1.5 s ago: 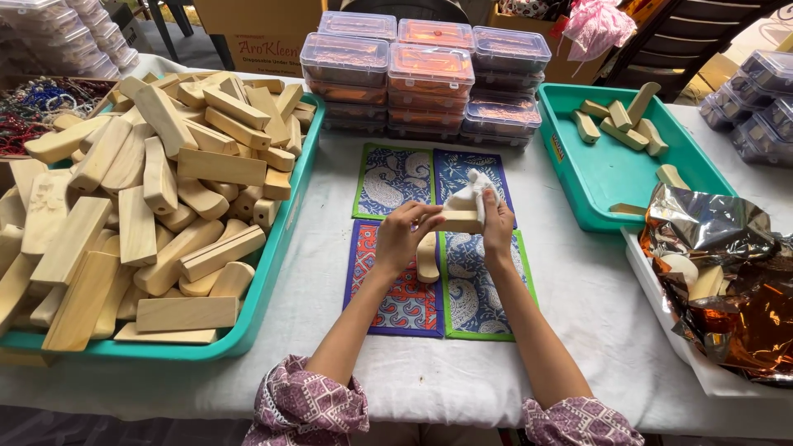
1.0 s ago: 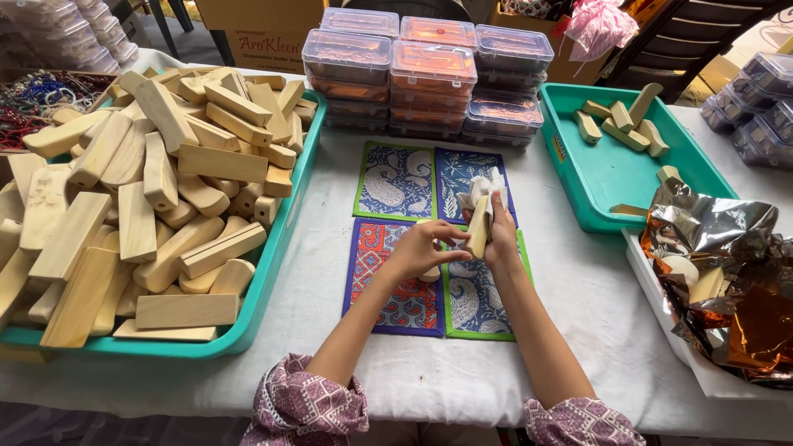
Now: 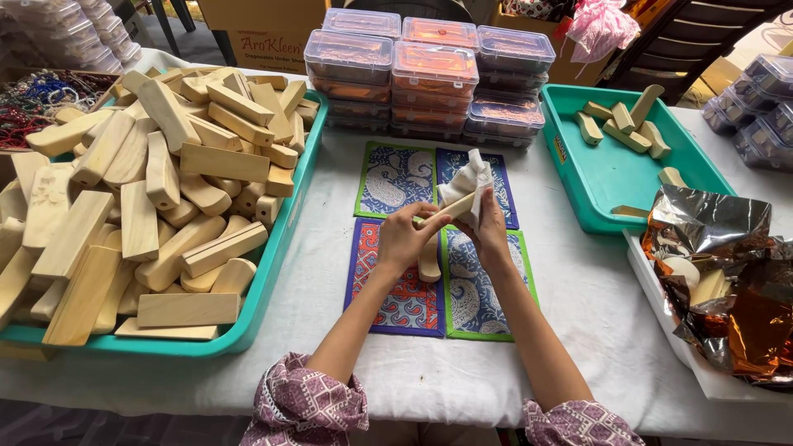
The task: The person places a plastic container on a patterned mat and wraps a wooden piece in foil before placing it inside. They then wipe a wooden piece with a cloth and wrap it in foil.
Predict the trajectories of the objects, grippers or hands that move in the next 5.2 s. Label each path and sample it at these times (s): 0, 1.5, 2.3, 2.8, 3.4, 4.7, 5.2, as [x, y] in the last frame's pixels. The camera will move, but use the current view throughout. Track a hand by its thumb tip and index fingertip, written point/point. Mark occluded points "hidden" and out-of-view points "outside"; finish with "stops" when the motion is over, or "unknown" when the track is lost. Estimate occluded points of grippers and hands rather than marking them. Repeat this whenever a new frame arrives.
pale wooden handle piece: [451, 209] [453, 217] [442, 219] [441, 222] [456, 200] [466, 210] [469, 212]
pale wooden handle piece: [429, 259] [429, 259] [429, 259] [429, 259] [431, 243] [407, 183] [457, 205]
white wiping cloth: [467, 186] [494, 191] [655, 180] [624, 200] stops
left hand: [450, 223]/[435, 212] [449, 212]/[442, 188] [444, 213]/[438, 196] [441, 210]/[434, 196] [459, 254]/[429, 212] [391, 192]/[381, 186] [451, 227]/[446, 206]
right hand: [488, 192]/[472, 188] [510, 193]/[513, 187] [590, 199]/[634, 180] [518, 192]/[526, 183] [456, 216]/[467, 190] [474, 203]/[473, 188] [471, 203]/[474, 192]

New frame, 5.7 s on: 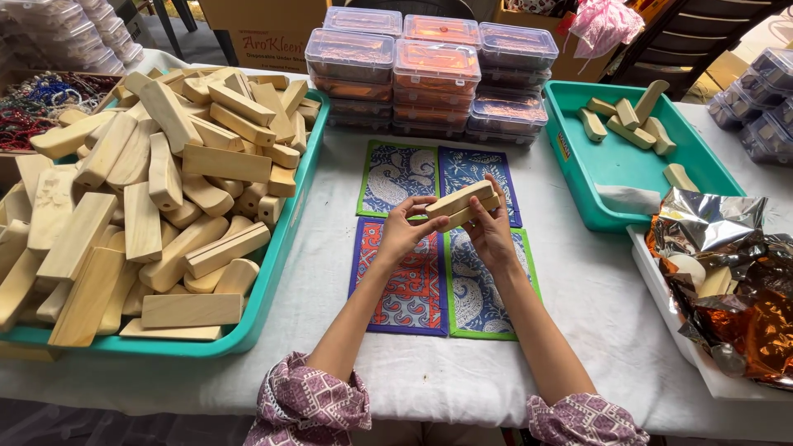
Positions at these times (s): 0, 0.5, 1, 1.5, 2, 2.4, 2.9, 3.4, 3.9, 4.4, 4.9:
pale wooden handle piece: [468, 213] [443, 225] [443, 223] [442, 226] [442, 225] [442, 225] [449, 226] stops
pale wooden handle piece: [458, 199] [443, 214] stops
copper and silver foil sheet: [756, 330] [756, 330] [756, 330] [756, 330] [756, 330] [756, 330] [756, 330] [764, 325] [759, 317] [759, 263] [760, 136]
left hand: [445, 219]/[433, 201] [416, 226]/[426, 202] [418, 228]/[423, 202] [416, 229]/[423, 203] [413, 228]/[421, 200] [415, 227]/[419, 200] [434, 223]/[419, 193] stops
right hand: [475, 200]/[488, 175] [457, 225]/[461, 197] [460, 228]/[457, 199] [459, 234]/[457, 205] [461, 231]/[459, 202] [461, 232]/[459, 202] [662, 223]/[707, 183] [743, 325]/[755, 296] [771, 301]/[772, 299] unknown

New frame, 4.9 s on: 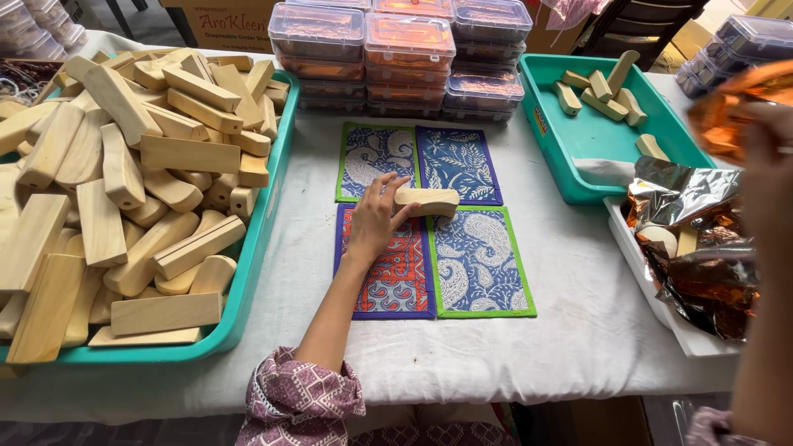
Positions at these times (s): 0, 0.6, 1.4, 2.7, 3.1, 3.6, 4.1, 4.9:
pale wooden handle piece: [431, 209] [431, 211] [431, 212] [482, 153] [469, 163] [474, 160] [452, 170] [460, 166]
pale wooden handle piece: [426, 197] [432, 199] [439, 201] [469, 159] [458, 169] [461, 166] [441, 179] [449, 177]
copper and silver foil sheet: [741, 114] [428, 175] [387, 173] [419, 186] [403, 171] [406, 177] [425, 179] [420, 188]
left hand: [419, 208]/[402, 178] [405, 186]/[400, 177] [350, 178]/[355, 185] [424, 222]/[424, 208] [397, 218]/[398, 204] [409, 230]/[422, 207] [416, 239]/[433, 241] [446, 256]/[446, 221]
right hand: [741, 153]/[739, 148] [395, 234]/[398, 209] [436, 220]/[435, 190] [488, 179]/[491, 156] [475, 188]/[480, 166] [481, 185]/[480, 164] [462, 196]/[465, 169] [473, 190]/[473, 165]

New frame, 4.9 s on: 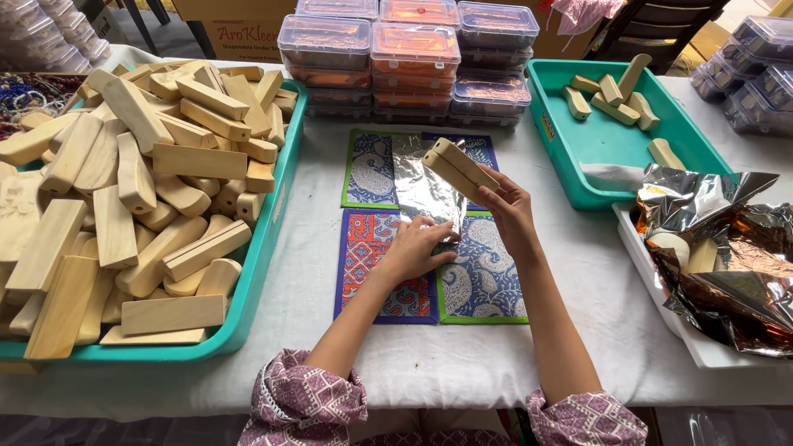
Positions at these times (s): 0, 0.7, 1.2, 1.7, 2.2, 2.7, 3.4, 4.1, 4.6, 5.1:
pale wooden handle piece: [467, 167] [453, 205] [442, 212] [443, 208] [446, 205] [448, 204] [443, 211] stops
pale wooden handle piece: [456, 178] [452, 217] [442, 222] [443, 217] [448, 214] [449, 214] [443, 221] [444, 221] [445, 220] [439, 218]
left hand: [454, 258]/[454, 223] [451, 234]/[439, 219] [430, 237]/[428, 204] [433, 234]/[424, 191] [437, 250]/[427, 238] [438, 242]/[429, 233] [425, 237]/[417, 231] [424, 238]/[415, 232] [425, 236]/[416, 232] [416, 228]/[411, 187]
right hand: [481, 192]/[480, 167] [467, 216]/[467, 199] [456, 225]/[460, 199] [452, 229]/[453, 192] [454, 227]/[452, 192] [452, 227]/[452, 192] [451, 238]/[449, 206] [459, 236]/[454, 204] stops

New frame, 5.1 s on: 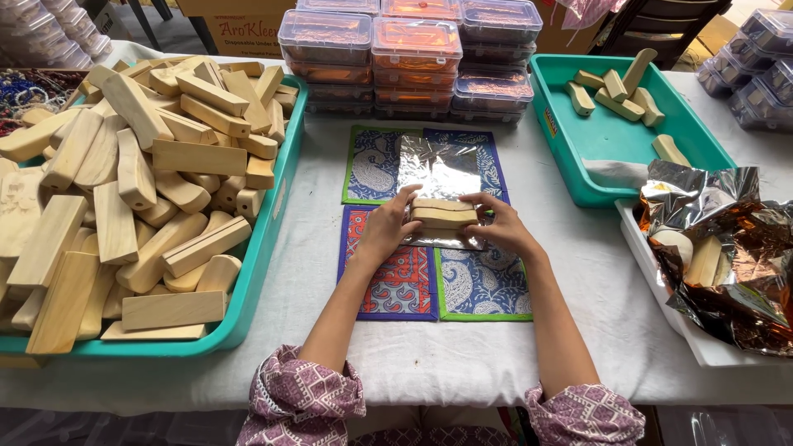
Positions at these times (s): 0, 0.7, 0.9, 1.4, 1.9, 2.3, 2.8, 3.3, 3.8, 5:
copper and silver foil sheet: [441, 186] [441, 186] [439, 181] [439, 177] [441, 178] [435, 196] [433, 206] [435, 206] [440, 206] [440, 210]
left hand: [420, 226]/[416, 184] [443, 254]/[437, 246] [449, 254]/[439, 244] [448, 233]/[438, 222] [420, 224]/[424, 206] [426, 220]/[422, 211] [426, 219]/[417, 219] [433, 205]/[424, 197] [445, 237]/[436, 224] [436, 238]/[433, 204]
right hand: [462, 235]/[460, 201] [459, 235]/[460, 200] [458, 234]/[460, 200] [460, 252]/[456, 199] [459, 228]/[457, 200] [464, 215]/[464, 214] [462, 211]/[464, 217] [462, 212]/[462, 216] [469, 194]/[480, 184] [451, 239]/[456, 210]

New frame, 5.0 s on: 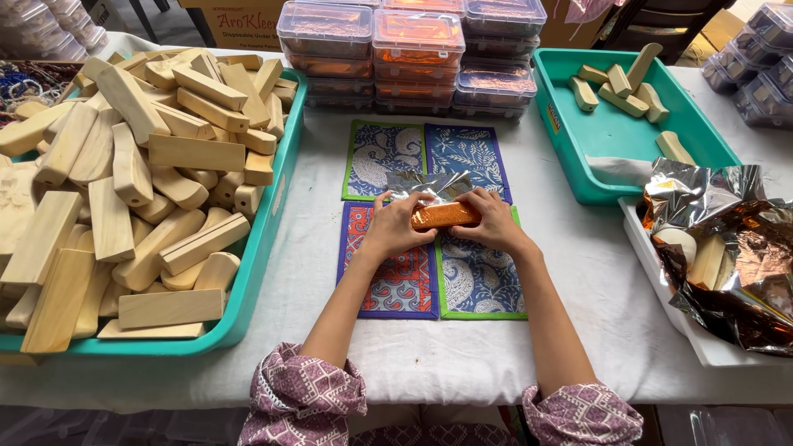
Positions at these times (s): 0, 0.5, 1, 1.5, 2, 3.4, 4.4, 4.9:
copper and silver foil sheet: [440, 206] [434, 207] [435, 205] [437, 205] [439, 205] [429, 207] stops
left hand: [435, 234]/[432, 200] [406, 195]/[406, 185] [405, 192]/[403, 180] [427, 206]/[389, 170] [425, 207]/[387, 171] [413, 185]/[413, 180] [430, 222]/[412, 211] [424, 220]/[408, 216]
right hand: [450, 235]/[456, 206] [451, 236]/[455, 207] [450, 236]/[455, 205] [450, 237]/[455, 206] [463, 210]/[490, 171] [441, 243]/[438, 199] [438, 245]/[431, 205] [432, 228]/[444, 193]

